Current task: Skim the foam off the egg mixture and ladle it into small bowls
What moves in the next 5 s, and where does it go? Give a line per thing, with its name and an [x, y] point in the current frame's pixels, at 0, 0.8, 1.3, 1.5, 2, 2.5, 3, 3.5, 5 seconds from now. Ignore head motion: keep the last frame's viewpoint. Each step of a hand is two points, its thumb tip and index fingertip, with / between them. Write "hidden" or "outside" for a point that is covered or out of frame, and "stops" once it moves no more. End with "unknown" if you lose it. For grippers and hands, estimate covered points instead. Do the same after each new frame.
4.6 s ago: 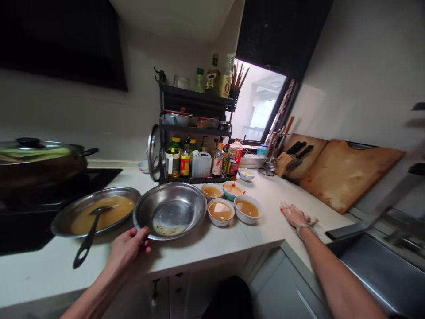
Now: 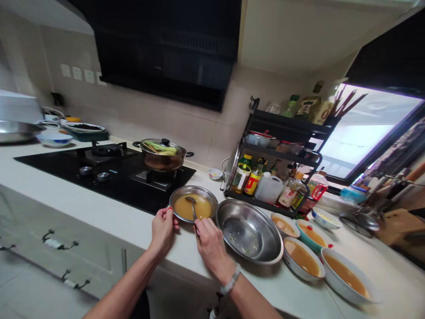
steel ladle: [194, 212] [223, 211] [252, 217] [261, 230] [263, 225] [276, 230] [288, 232] [273, 219] [254, 216]
left hand: [173, 207]/[172, 210] [175, 209]/[173, 212] [176, 211]/[173, 212] [176, 210]/[173, 212] [175, 210]/[173, 213] [231, 234]/[225, 244] [227, 223]/[220, 230] [199, 226]/[201, 232] [173, 206]/[173, 211]
right hand: [198, 228]/[193, 229] [237, 208]/[236, 210] [272, 218]/[272, 218] [277, 234]/[273, 233] [277, 244]/[272, 233] [293, 249]/[289, 240] [307, 253]/[302, 244] [290, 235]/[285, 230] [275, 216]/[273, 218]

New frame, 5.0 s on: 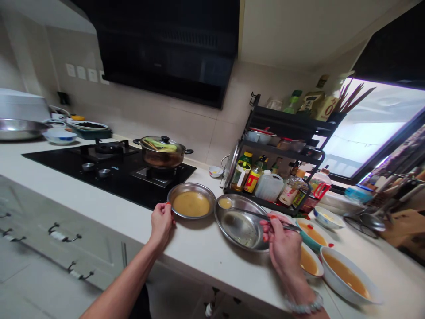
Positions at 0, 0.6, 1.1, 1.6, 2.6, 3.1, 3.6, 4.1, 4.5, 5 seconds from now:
steel ladle: [250, 213] [245, 216] [218, 211] [222, 208] [262, 226] [215, 211] [218, 209] [242, 211] [263, 230] [223, 210]
right hand: [271, 212]/[270, 215] [258, 231]/[252, 221] [225, 208]/[223, 209] [235, 206]/[235, 207] [269, 245]/[265, 237] [220, 214]/[217, 211] [231, 205]/[231, 207] [261, 211]/[263, 213] [278, 236]/[276, 233] [235, 218]/[230, 213]

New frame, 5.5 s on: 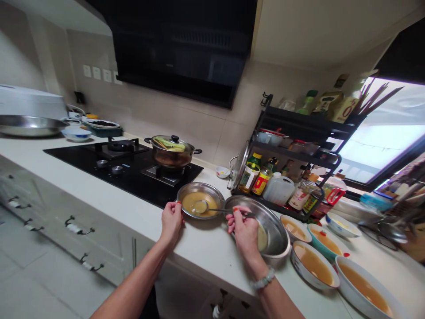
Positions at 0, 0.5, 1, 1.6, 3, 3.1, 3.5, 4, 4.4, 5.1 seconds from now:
steel ladle: [219, 210] [232, 210] [268, 221] [243, 214] [259, 218] [272, 224] [283, 239] [219, 210] [215, 213] [241, 216]
right hand: [234, 206]/[233, 209] [248, 208]/[247, 210] [290, 224]/[290, 225] [259, 229]/[254, 221] [284, 221]/[284, 222] [293, 228]/[292, 228] [291, 253]/[283, 245] [225, 213]/[220, 210] [229, 207]/[228, 209] [261, 216]/[261, 216]

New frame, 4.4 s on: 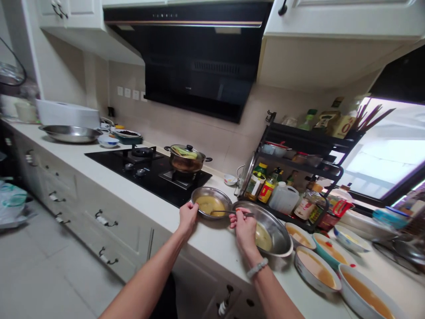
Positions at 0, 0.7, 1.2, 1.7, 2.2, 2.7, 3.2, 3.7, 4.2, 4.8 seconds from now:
steel ladle: [224, 212] [247, 214] [288, 245] [297, 250] [300, 253] [292, 245] [259, 212] [245, 200] [241, 206] [252, 202]
right hand: [237, 206]/[236, 209] [265, 214]/[265, 216] [305, 249]/[300, 246] [311, 267]/[304, 257] [315, 275]/[309, 264] [309, 268]/[304, 258] [271, 228]/[269, 219] [256, 206]/[249, 206] [249, 202]/[244, 207] [265, 200]/[262, 205]

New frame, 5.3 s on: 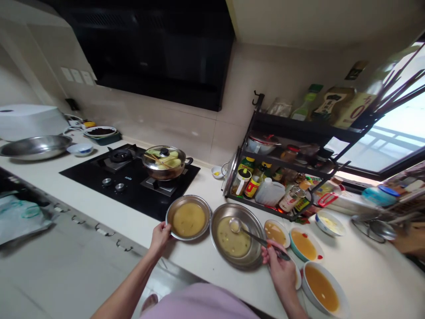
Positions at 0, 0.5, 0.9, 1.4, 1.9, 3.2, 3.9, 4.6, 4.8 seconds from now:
steel ladle: [255, 237] [217, 226] [203, 229] [211, 228] [248, 240] [203, 230] [219, 229] [236, 231] [209, 226]
right hand: [268, 244]/[267, 241] [223, 244]/[222, 238] [211, 237]/[211, 234] [225, 235]/[228, 235] [259, 251]/[262, 248] [208, 243]/[205, 238] [235, 239]/[239, 239] [240, 261]/[237, 251] [217, 243]/[215, 236]

